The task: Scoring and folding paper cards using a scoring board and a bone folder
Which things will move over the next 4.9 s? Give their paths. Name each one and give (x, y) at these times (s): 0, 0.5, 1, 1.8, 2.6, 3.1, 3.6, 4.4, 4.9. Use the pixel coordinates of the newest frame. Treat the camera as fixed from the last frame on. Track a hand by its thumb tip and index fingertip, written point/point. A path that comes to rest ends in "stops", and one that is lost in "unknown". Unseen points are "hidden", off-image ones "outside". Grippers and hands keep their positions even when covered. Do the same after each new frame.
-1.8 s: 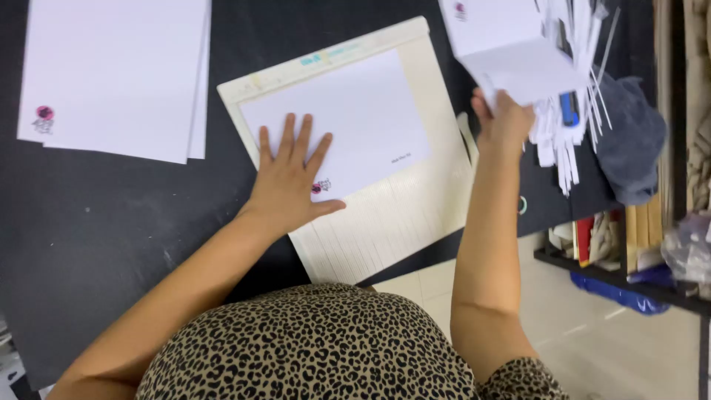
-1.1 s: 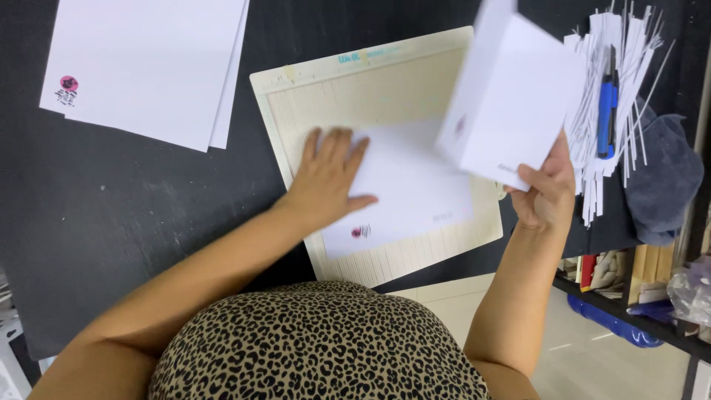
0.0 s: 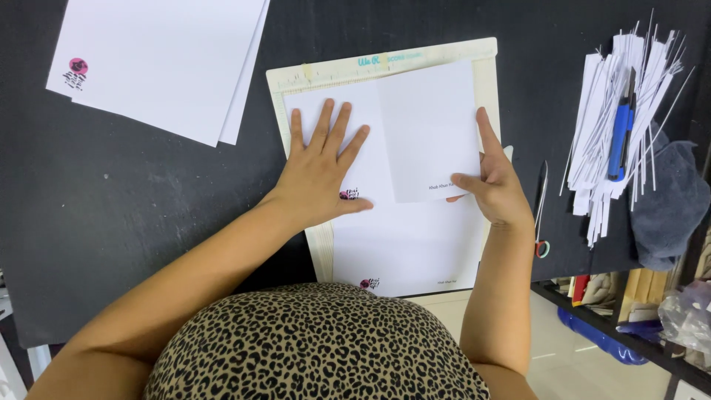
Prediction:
left hand: (371, 206)/(365, 128) (369, 214)/(365, 124) (368, 215)/(364, 126) (373, 184)/(366, 110) (372, 184)/(364, 109) (373, 184)/(365, 109) (372, 182)/(364, 109) (379, 179)/(367, 118) (379, 179)/(367, 116)

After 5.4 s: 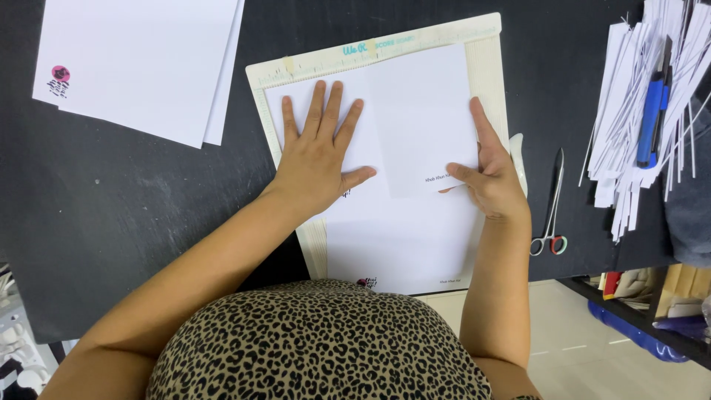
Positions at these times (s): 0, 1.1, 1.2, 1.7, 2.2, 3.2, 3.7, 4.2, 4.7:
left hand: (374, 169)/(359, 102) (372, 170)/(356, 102) (371, 170)/(356, 103) (304, 171)/(345, 112) (292, 194)/(339, 116) (296, 165)/(335, 107) (304, 162)/(338, 107) (329, 191)/(340, 107) (330, 192)/(342, 110)
right hand: (445, 168)/(474, 98) (443, 168)/(472, 98) (444, 168)/(471, 99) (442, 167)/(464, 107) (441, 166)/(463, 106) (442, 156)/(465, 94) (444, 152)/(467, 91) (449, 157)/(471, 93) (452, 158)/(473, 95)

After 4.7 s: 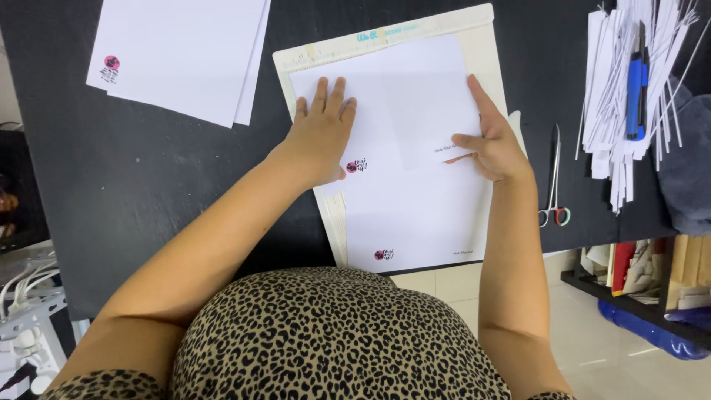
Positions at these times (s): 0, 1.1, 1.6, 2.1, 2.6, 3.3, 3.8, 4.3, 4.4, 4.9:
creased white card with pink logo: (388, 113) (387, 111) (389, 112) (388, 111) (389, 109) (436, 164) (399, 126) (387, 115) stops
left hand: (341, 177)/(350, 99) (335, 176)/(348, 103) (335, 176)/(348, 105) (338, 177)/(352, 100) (337, 173)/(357, 101) (412, 123)/(428, 99) (336, 145)/(319, 123) (366, 159)/(354, 109) stops
right hand: (454, 139)/(469, 80) (452, 138)/(472, 73) (452, 139)/(472, 73) (453, 138)/(471, 79) (452, 137)/(472, 78) (473, 118)/(482, 67) (463, 149)/(488, 109) (450, 138)/(471, 94) (455, 135)/(477, 90) (454, 132)/(476, 84)

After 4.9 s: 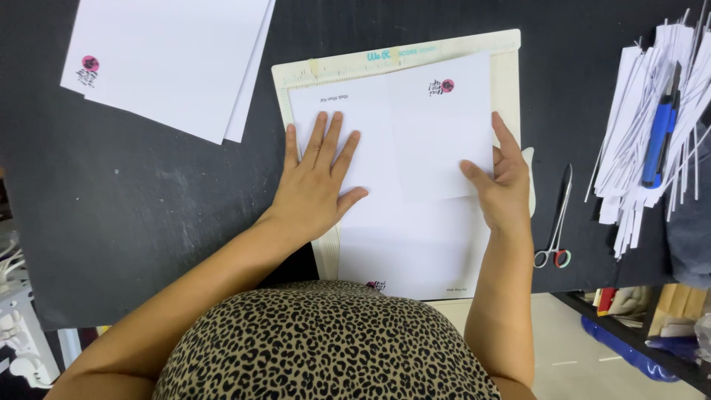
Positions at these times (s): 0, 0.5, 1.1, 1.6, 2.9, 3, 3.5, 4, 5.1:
creased white card with pink logo: (396, 137) (418, 127) (420, 131) (422, 137) (411, 146) (411, 146) (406, 150) (465, 177) (556, 111)
stack of large white printed sheets: (169, 60) (169, 60) (169, 60) (169, 60) (169, 60) (169, 60) (169, 60) (196, 57) (193, 44)
left hand: (367, 191)/(356, 134) (369, 193)/(356, 135) (374, 183)/(374, 121) (388, 155)/(376, 82) (387, 165)/(374, 82) (388, 165)/(374, 81) (387, 162)/(372, 82) (204, 84)/(80, 13) (188, 87)/(87, 45)
right hand: (463, 164)/(493, 116) (460, 165)/(479, 121) (460, 163)/(480, 119) (468, 167)/(492, 115) (466, 168)/(487, 116) (465, 168)/(487, 115) (469, 166)/(492, 116) (473, 172)/(494, 131) (606, 156)/(640, 142)

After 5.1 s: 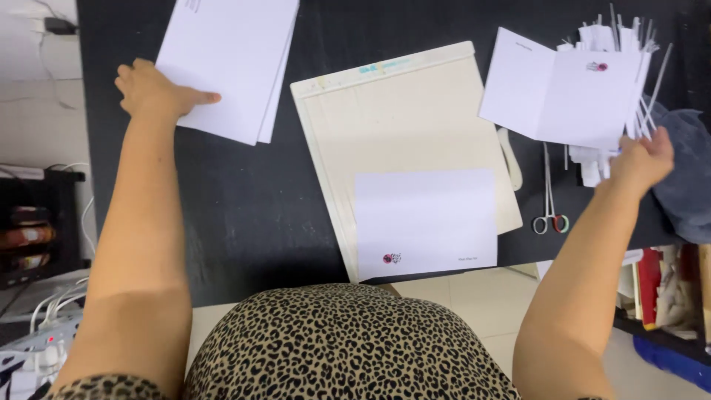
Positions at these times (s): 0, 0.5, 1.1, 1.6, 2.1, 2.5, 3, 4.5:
creased white card with pink logo: (552, 93) (598, 84) stops
white card with pink logo and address: (425, 222) (425, 222) (437, 202) (466, 244) (545, 332) (427, 186) (438, 182) (410, 118)
stack of large white printed sheets: (226, 61) (200, 73) (206, 109) (217, 97) (201, 107) stops
metal forceps with red and green handle: (549, 191) (549, 191) (549, 191) (549, 191) (549, 191) (549, 191) (549, 191) (575, 172)
left hand: (221, 99)/(142, 70) (162, 83)/(135, 78) (171, 178)/(175, 154) (209, 182)/(200, 129) (409, 265)/(435, 189) (370, 191)/(369, 150) (371, 156)/(364, 146) (410, 188)/(403, 115)
right hand: (626, 142)/(661, 126) (567, 195)/(589, 181) (491, 218)/(506, 213) (513, 249)/(524, 235) (491, 317)/(482, 307) (501, 209)/(526, 195) (502, 207)/(620, 186) (559, 170)/(575, 164)

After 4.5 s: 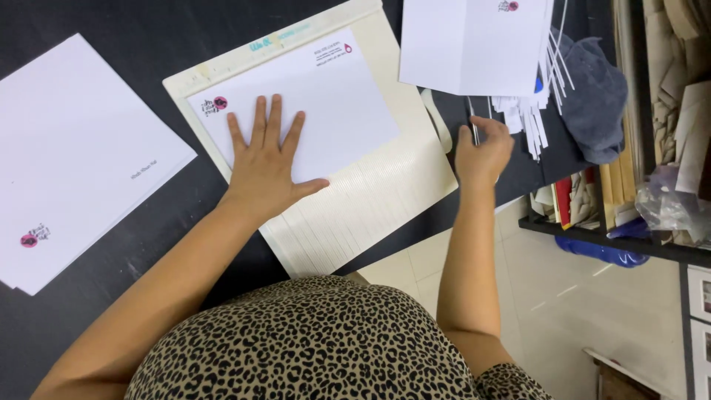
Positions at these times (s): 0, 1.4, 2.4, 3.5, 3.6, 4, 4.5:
metal forceps with red and green handle: (474, 128) (341, 83) (380, 164) (459, 156) stops
left hand: (329, 186)/(300, 115) (323, 170)/(296, 112) (313, 160)/(289, 110) (327, 174)/(305, 114) stops
right hand: (462, 131)/(473, 121) (331, 87)/(301, 68) (367, 169)/(340, 148) (421, 141)/(425, 117) (388, 138)/(403, 116) (390, 113)/(403, 110) (399, 77)/(338, 79)

